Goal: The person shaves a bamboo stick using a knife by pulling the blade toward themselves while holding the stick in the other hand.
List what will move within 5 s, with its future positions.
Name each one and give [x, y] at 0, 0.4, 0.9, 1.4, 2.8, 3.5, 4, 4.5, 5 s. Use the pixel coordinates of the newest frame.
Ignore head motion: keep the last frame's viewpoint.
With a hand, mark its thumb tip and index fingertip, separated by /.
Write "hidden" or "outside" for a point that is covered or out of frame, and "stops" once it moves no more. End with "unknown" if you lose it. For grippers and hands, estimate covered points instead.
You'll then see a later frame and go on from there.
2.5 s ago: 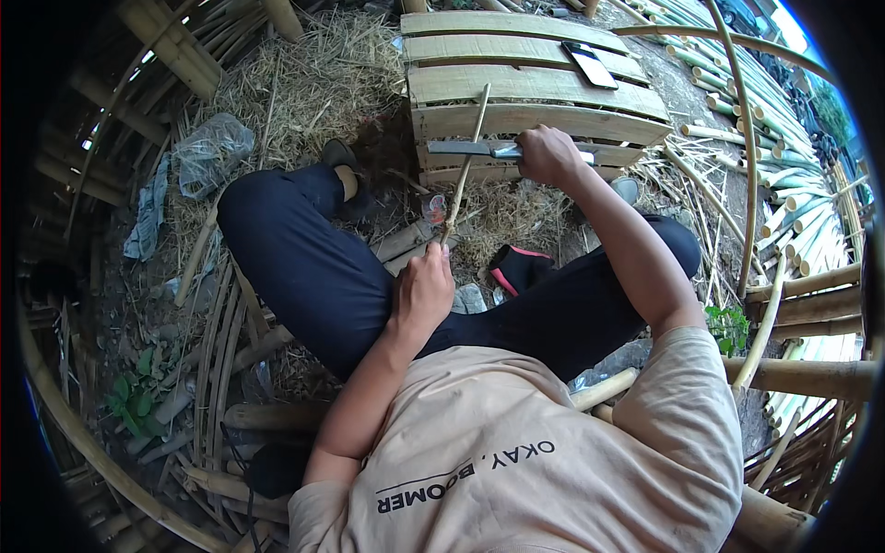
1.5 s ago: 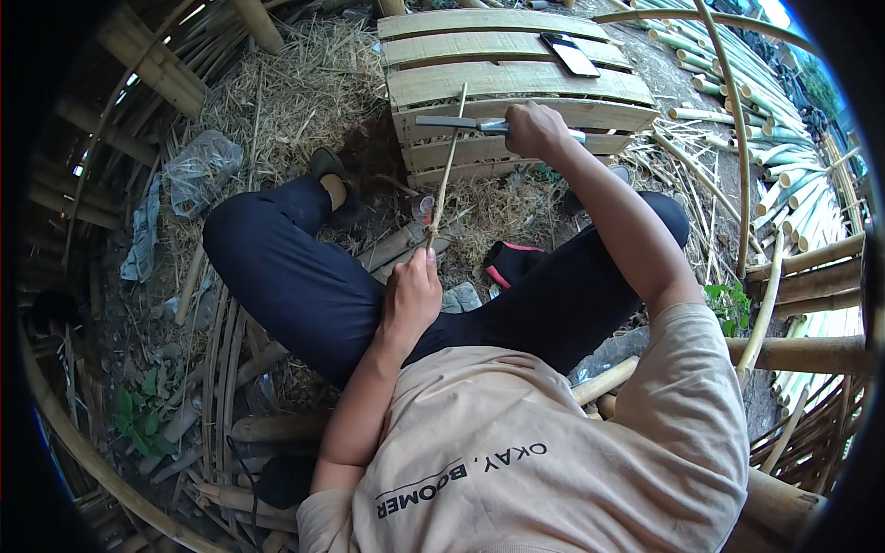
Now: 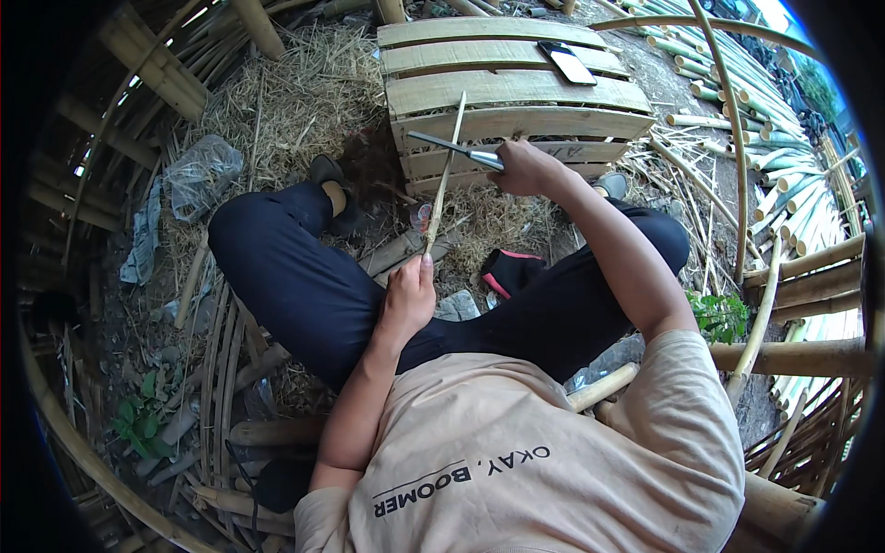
thin bamboo stick: [445, 177] [454, 174] [449, 173] [462, 156] [429, 161] [452, 154] [455, 163] stops
metal-handled knife: [478, 156] [478, 178] [479, 184] [484, 178] [457, 159] [484, 166] [490, 163] [502, 140] [496, 140]
left hand: [428, 255]/[426, 272] [437, 253]/[432, 273] [431, 248]/[428, 264] [444, 229]/[441, 247] [413, 233]/[411, 240] [433, 226]/[429, 236] [435, 245]/[430, 252] stops
right hand: [495, 179]/[505, 172] [501, 193]/[508, 171] [502, 203]/[499, 174] [496, 198]/[499, 173] [475, 191]/[485, 178] [498, 184]/[505, 171] [512, 172]/[514, 166] [521, 156]/[524, 153] [513, 158]/[514, 154]

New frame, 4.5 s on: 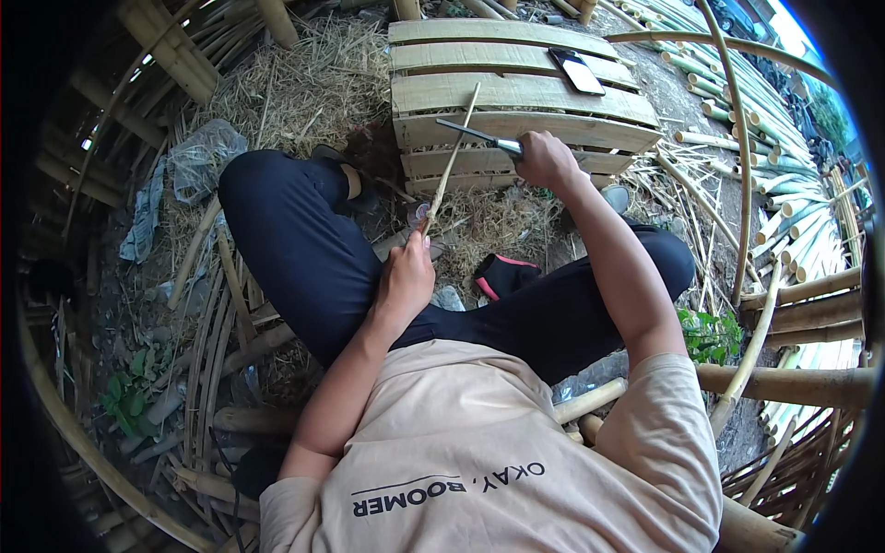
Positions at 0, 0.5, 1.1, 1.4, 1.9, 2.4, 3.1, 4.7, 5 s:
metal-handled knife: [503, 144] [497, 143] [477, 147] [470, 148] [469, 149] [467, 162] [490, 148] [481, 158] [482, 152]
right hand: [522, 161]/[525, 158] [513, 162]/[514, 158] [496, 162]/[498, 159] [486, 166]/[486, 161] [488, 164]/[492, 160] [491, 178]/[496, 171] [511, 162]/[512, 156] stops

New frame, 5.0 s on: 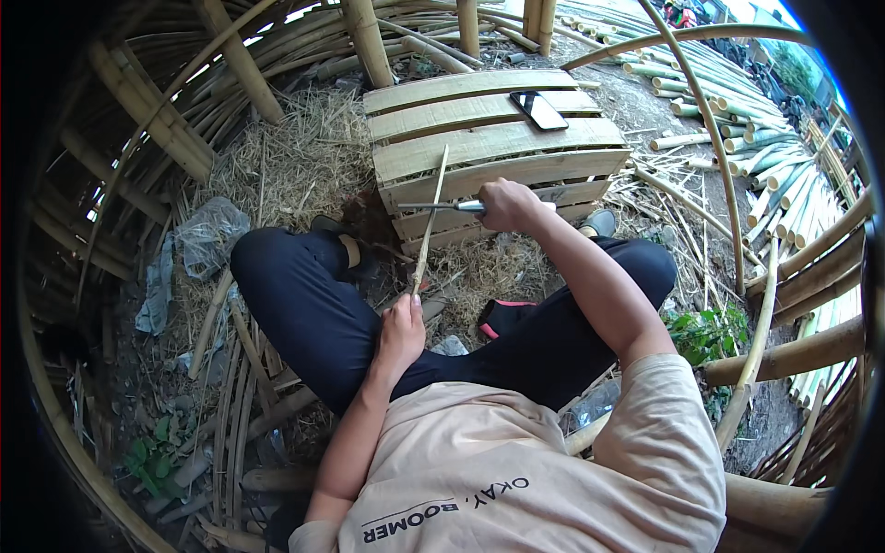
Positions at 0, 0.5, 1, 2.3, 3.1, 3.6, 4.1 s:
metal-handled knife: [467, 206] [461, 208] [480, 201] [468, 196] [479, 178] [475, 186] [479, 177]
right hand: [490, 216]/[492, 209] [483, 218]/[481, 205] [497, 210]/[499, 208] [492, 203]/[491, 199] [499, 190]/[498, 185] [494, 197]/[493, 192] [497, 189]/[500, 185]

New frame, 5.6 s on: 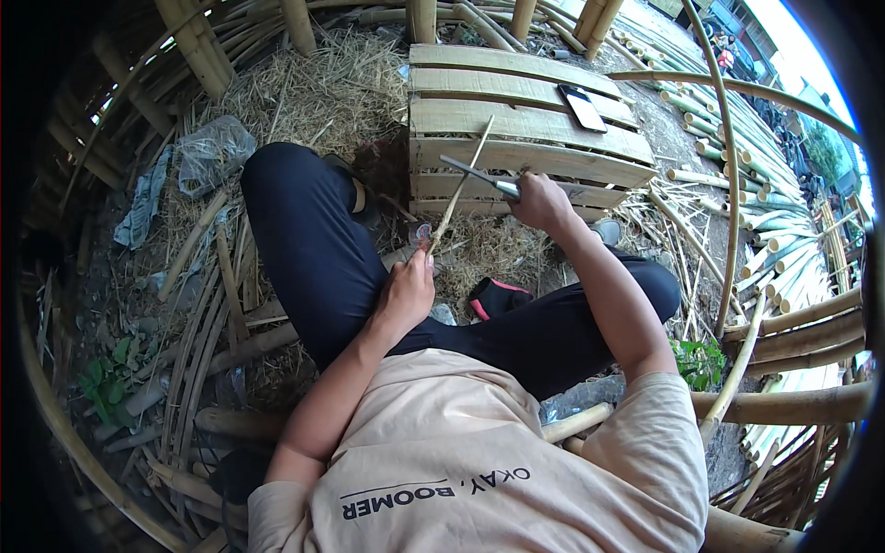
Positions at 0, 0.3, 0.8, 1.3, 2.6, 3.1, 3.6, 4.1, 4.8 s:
metal-handled knife: [503, 185] [505, 183] [511, 183] [495, 192] [496, 190] [505, 164] [509, 160] [510, 159] [523, 158]
right hand: [518, 197]/[524, 192] [523, 200]/[526, 195] [528, 201]/[531, 196] [520, 203]/[522, 199] [515, 201]/[516, 195] [521, 184]/[522, 179] [525, 173]/[528, 172] [525, 173]/[526, 169] [521, 175]/[533, 172]

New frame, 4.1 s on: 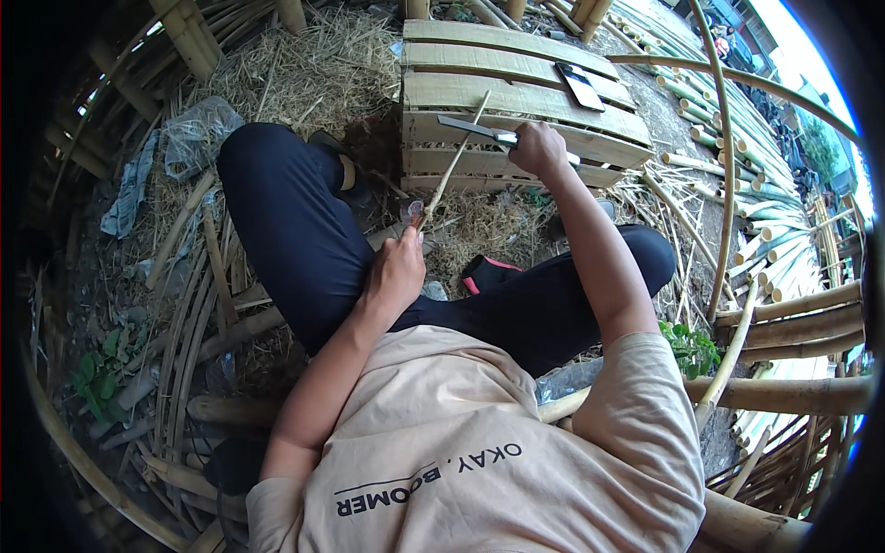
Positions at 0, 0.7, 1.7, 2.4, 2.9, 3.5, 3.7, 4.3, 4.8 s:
metal-handled knife: [503, 135] [516, 135] [505, 138] [510, 123] [490, 132] [490, 131] [490, 132] [491, 201] [477, 204]
left hand: [419, 237]/[413, 245] [419, 236]/[414, 245] [421, 239]/[419, 249] [419, 239]/[416, 246] [429, 247]/[419, 243] [448, 267]/[427, 255] [443, 266]/[424, 253] [432, 254]/[423, 262] [426, 252]/[416, 260]
right hand: [519, 149]/[519, 145] [515, 151]/[527, 149] [521, 151]/[523, 143] [525, 137]/[520, 130] [501, 152]/[503, 145] [499, 150]/[508, 140] [500, 153]/[506, 140] [507, 219]/[511, 203] [480, 220]/[490, 219]

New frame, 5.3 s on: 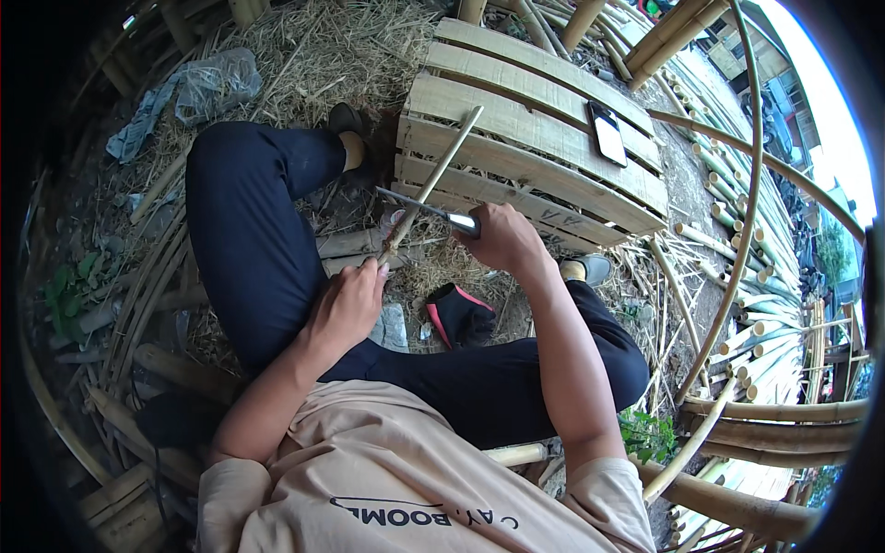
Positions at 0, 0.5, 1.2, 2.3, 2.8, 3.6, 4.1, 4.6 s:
metal-handled knife: [458, 221] [468, 211] [465, 216] [474, 210] [488, 219] [491, 205] [459, 223] [472, 212]
left hand: [383, 268]/[372, 276] [400, 254]/[388, 265] [390, 262]/[377, 277] [388, 269]/[375, 283] stops
right hand: [464, 237]/[475, 230] [466, 231]/[479, 227] [480, 228]/[483, 219] [490, 230]/[491, 223] [495, 238]/[497, 230] [493, 229]/[495, 220] [479, 236]/[479, 228] [485, 229]/[488, 221]

